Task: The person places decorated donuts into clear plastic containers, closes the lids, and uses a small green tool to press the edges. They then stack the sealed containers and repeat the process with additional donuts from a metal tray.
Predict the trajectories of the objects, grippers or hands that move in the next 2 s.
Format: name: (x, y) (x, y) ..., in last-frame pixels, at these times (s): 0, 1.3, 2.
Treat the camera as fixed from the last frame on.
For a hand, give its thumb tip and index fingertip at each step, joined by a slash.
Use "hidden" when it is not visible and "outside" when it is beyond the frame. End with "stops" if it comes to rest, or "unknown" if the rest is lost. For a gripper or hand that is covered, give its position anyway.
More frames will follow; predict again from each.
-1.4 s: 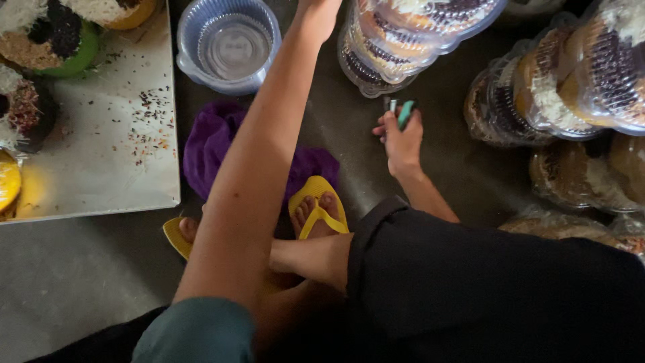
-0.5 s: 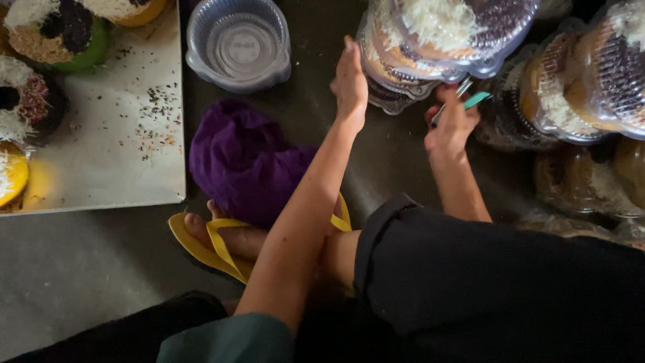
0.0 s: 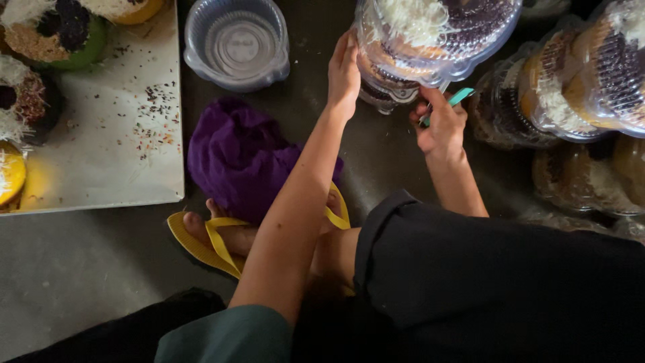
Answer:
small green stapler: (445, 104) (405, 115) (392, 127)
left hand: (352, 39)/(357, 26) (353, 75)/(363, 80) (358, 83)/(364, 88)
right hand: (427, 86)/(431, 88) (397, 116)/(407, 114) (404, 99)/(387, 114)

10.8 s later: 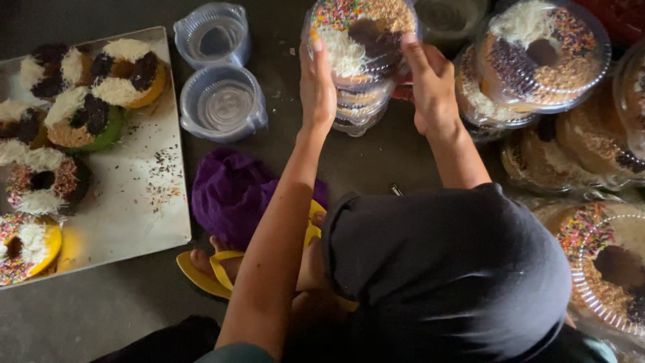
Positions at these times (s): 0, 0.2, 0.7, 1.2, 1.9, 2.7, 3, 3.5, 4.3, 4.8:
stack of boxed donuts: (361, 63) (362, 60) (360, 56) (357, 61) (344, 71) (367, 62) (375, 54) (379, 47) (378, 40) (376, 36)
left hand: (314, 44)/(312, 26) (317, 41)/(315, 24) (304, 46)/(302, 28) (300, 83)/(315, 94) (306, 99)/(316, 100) (323, 73)/(327, 80) (331, 63)/(335, 63) (329, 51)/(333, 56) (331, 64)/(343, 86) (330, 55)/(329, 81)
right hand: (414, 38)/(399, 48) (407, 30)/(397, 44) (424, 76)/(411, 78) (390, 108)/(384, 105) (393, 148)/(389, 146) (471, 143)/(480, 139) (467, 141)/(477, 138) (468, 132)/(476, 128) (466, 136)/(475, 133) (465, 140)/(470, 134)

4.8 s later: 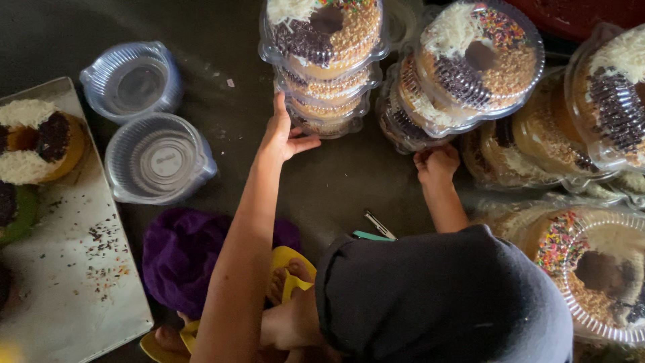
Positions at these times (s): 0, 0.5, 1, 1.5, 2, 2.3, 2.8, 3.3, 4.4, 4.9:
stack of boxed donuts: (324, 61) (311, 61) (325, 60) (331, 71) (335, 74) (337, 74) (334, 75) (328, 76) (330, 75) (340, 76)
left hand: (278, 90)/(284, 111) (265, 88)/(269, 105) (282, 92)/(278, 88) (277, 90)/(283, 84) (278, 96)/(288, 91) (275, 96)/(281, 85) (277, 98)/(281, 88) (272, 101)/(280, 93) (277, 104)/(284, 93) (282, 101)/(289, 93)
right hand: (434, 146)/(438, 139) (399, 159)/(390, 157) (347, 123)/(350, 120) (325, 149)/(328, 149) (319, 152)/(324, 149) (328, 158)/(332, 153) (355, 126)/(358, 120) (346, 131)/(354, 124) (400, 158)/(395, 156) (400, 164)/(395, 160)

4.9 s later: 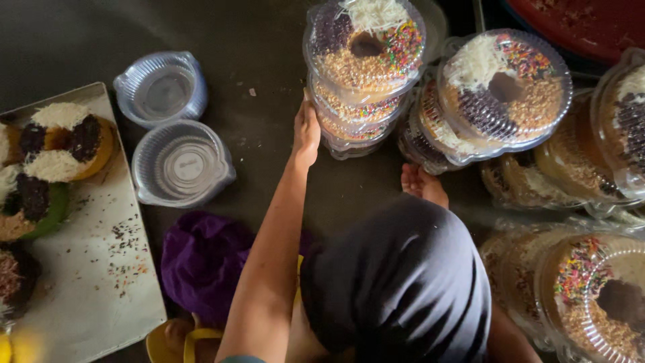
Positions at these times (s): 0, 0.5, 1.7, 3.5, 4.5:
left hand: (306, 98)/(313, 91) (300, 128)/(307, 124) outside (83, 298)/(67, 306) (148, 285)/(153, 286)
right hand: (418, 169)/(413, 164) (386, 155)/(385, 151) (425, 253)/(424, 240) (134, 243)/(127, 234) (88, 188)/(107, 180)

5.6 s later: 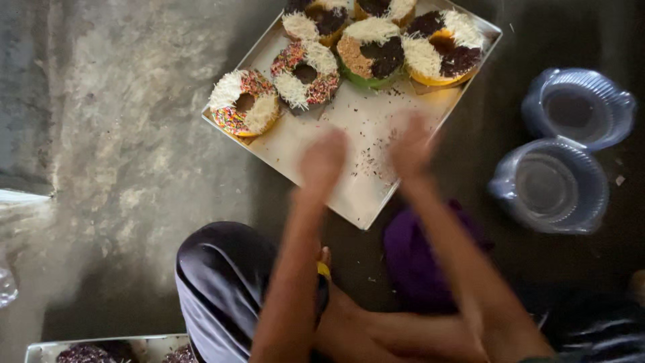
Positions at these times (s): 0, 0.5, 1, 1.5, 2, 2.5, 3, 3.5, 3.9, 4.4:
metal tray of donuts: (353, 93) (372, 97) (408, 95) (421, 111) stops
yellow donut with cheese and rainbow sprinkles: (245, 103) (245, 103) (245, 103) (336, 168) (335, 170) (335, 171) (364, 163) (426, 146) (421, 145) (532, 164)
left hand: (337, 141)/(333, 144) (216, 108)/(210, 95) (317, 114)/(310, 130) (348, 112)/(319, 138) (335, 112)/(321, 139) (329, 133)/(312, 146) (342, 134)/(335, 145) (398, 121)/(423, 123) (398, 122)/(425, 120) (505, 128)/(536, 137)
right hand: (390, 133)/(406, 118) (373, 205)/(366, 196) (416, 199)/(411, 184) (372, 196)/(364, 192) (371, 198)/(364, 186) (372, 196)/(373, 185) (412, 188)/(404, 186) (486, 164)/(470, 150) (485, 157)/(469, 145) (631, 188)/(586, 181)

